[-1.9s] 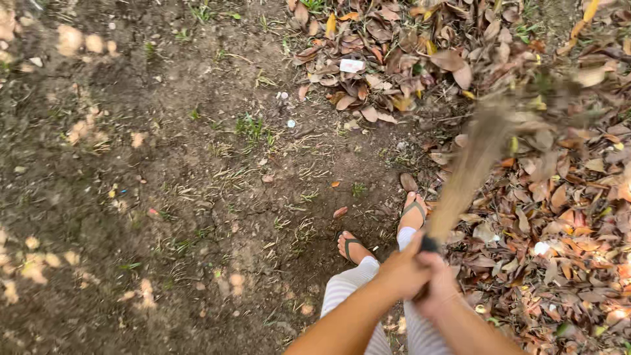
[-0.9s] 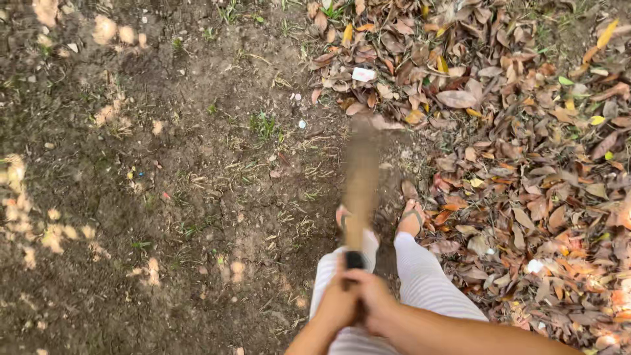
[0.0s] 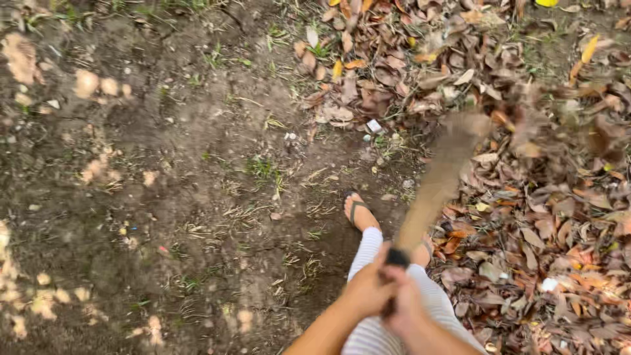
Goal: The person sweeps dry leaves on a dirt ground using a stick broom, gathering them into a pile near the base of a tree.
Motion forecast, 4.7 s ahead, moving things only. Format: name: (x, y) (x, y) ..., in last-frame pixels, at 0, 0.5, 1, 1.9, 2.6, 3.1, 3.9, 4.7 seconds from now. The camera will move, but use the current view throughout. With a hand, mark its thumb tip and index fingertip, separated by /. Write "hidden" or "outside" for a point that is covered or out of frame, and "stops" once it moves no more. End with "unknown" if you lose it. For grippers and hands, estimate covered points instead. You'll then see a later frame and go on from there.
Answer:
stick broom: (430, 197) (332, 184) (432, 156) (536, 110) (458, 163) (440, 165) (554, 142) (500, 147)
left hand: (394, 288)/(383, 246) (362, 238)/(348, 225) (388, 235)/(380, 194) (504, 171)/(496, 142) (485, 223)/(461, 211) (454, 249)/(424, 215) (515, 227)/(491, 192) (504, 216)/(468, 191)
right hand: (388, 270)/(380, 270) (347, 228)/(339, 234) (381, 219)/(373, 219) (500, 162)/(479, 162) (476, 207)/(463, 212) (431, 238)/(415, 246) (503, 205)/(487, 205) (494, 201)/(474, 206)

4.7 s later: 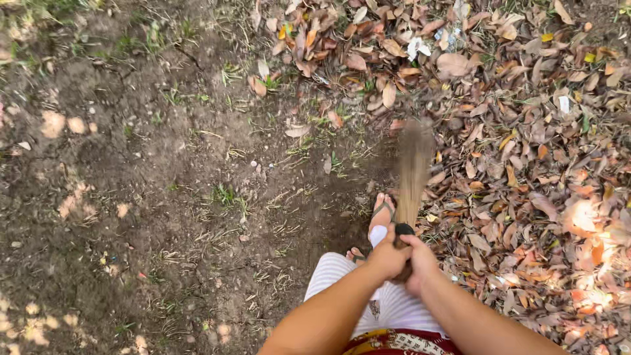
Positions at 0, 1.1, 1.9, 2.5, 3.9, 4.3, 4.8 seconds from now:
stick broom: (411, 187) (311, 196) (232, 215) (334, 158) (336, 93) (394, 94) (360, 27)
left hand: (412, 250)/(388, 224) (327, 272)/(312, 250) (263, 286)/(243, 269) (371, 206)/(365, 200) (329, 163)/(323, 155) (404, 150)/(400, 156) (338, 58)/(335, 40)
right hand: (404, 237)/(391, 239) (318, 258)/(314, 266) (253, 277)/(257, 288) (353, 197)/(347, 207) (316, 155)/(310, 163) (393, 141)/(386, 147) (330, 74)/(320, 80)

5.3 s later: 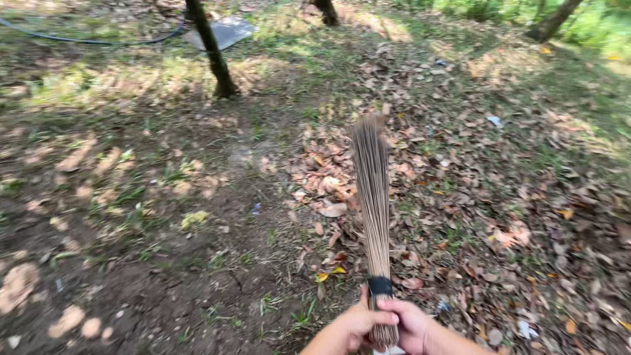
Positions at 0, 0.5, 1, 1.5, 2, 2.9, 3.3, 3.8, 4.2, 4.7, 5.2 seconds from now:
stick broom: (375, 227) (384, 202) (381, 176) (296, 181) (370, 166) (356, 163) (304, 148) (339, 154) (294, 137) (343, 140) (291, 129)
left hand: (396, 317)/(381, 291) (400, 226)/(405, 227) (398, 217)/(374, 214) (320, 190)/(298, 202) (361, 168)/(361, 181) (362, 168)/(352, 177) (306, 154)/(297, 162) (345, 157)/(338, 166) (299, 140)/(291, 149) (326, 139)/(324, 148) (302, 135)/(293, 141)
right hand: (381, 300)/(367, 305) (391, 214)/(382, 220) (388, 209)/(381, 215) (307, 202)/(305, 206) (362, 182)/(355, 187) (360, 179)/(358, 180) (300, 162)/(297, 168) (343, 166)/(340, 165) (291, 150)/(290, 153) (324, 154)/(320, 153) (299, 142)/(296, 144)

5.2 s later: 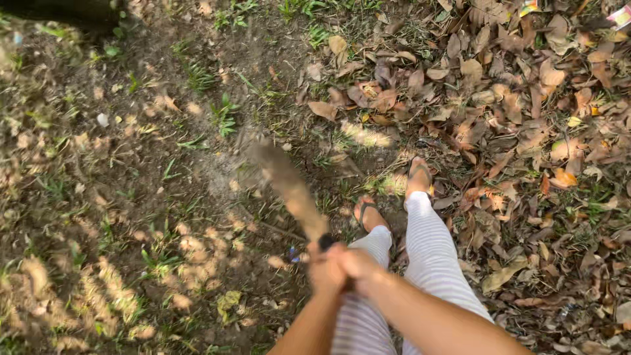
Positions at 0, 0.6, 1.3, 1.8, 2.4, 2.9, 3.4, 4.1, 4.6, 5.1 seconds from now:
stick broom: (301, 205) (413, 166) (410, 161) (411, 137) (286, 195) (389, 137) (369, 97) (386, 110) (589, 82) (391, 51)
left hand: (338, 247)/(320, 241) (413, 254)/(405, 250) (397, 247)/(385, 250) (423, 193)/(407, 189) (323, 229)/(317, 233) (382, 202)/(375, 201) (406, 148)/(395, 160) (436, 166)/(416, 171) (540, 142)/(526, 132) (414, 109)/(409, 113)
right hand: (336, 256)/(331, 260) (401, 252)/(390, 253) (381, 255)/(373, 257) (411, 199)/(403, 201) (321, 245)/(320, 250) (375, 213)/(365, 215) (398, 147)/(387, 156) (423, 175)/(417, 180) (512, 146)/(500, 145) (410, 100)/(404, 105)

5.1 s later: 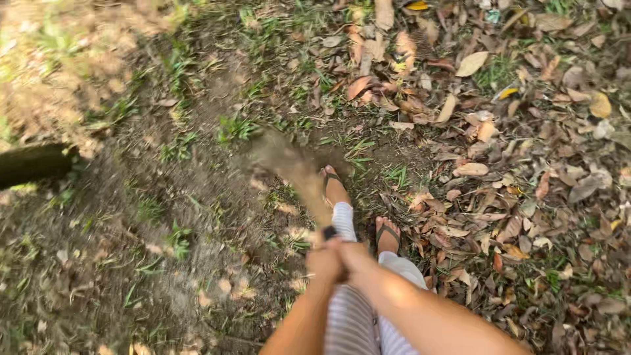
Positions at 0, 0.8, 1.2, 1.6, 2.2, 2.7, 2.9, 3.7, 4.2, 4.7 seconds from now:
stick broom: (309, 192) (327, 126) (445, 149) (260, 69) (507, 82) outside outside outside outside outside
left hand: (336, 245)/(334, 245) (354, 180)/(332, 173) (387, 180)/(381, 159) (285, 124)/(270, 123) (459, 115)/(435, 107) outside outside outside outside outside
right hand: (328, 243)/(324, 245) (339, 185)/(331, 189) (378, 188)/(366, 187) (283, 132)/(278, 139) (442, 114)/(428, 108) outside outside outside outside outside

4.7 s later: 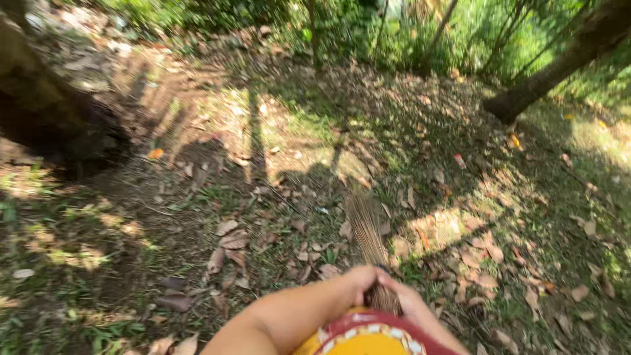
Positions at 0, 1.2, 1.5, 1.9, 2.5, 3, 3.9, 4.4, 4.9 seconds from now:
stick broom: (370, 245) (308, 93) (296, 84) (299, 73) (305, 84) (295, 108) (291, 75) (279, 90) (281, 59)
left hand: (386, 273)/(390, 276) (337, 100)/(342, 103) (305, 90)/(310, 98) (303, 72)/(303, 92) (322, 75)/(325, 75) (320, 85)/(318, 92) (306, 78)/(304, 85) (298, 75)/(295, 87) (291, 59)/(293, 63)
right hand: (384, 276)/(374, 276) (336, 107)/(333, 112) (314, 80)/(314, 86) (310, 83)/(313, 86) (325, 80)/(326, 88) (328, 87)/(314, 97) (305, 78)/(305, 85) (304, 79)/(293, 86) (293, 58)/(296, 65)

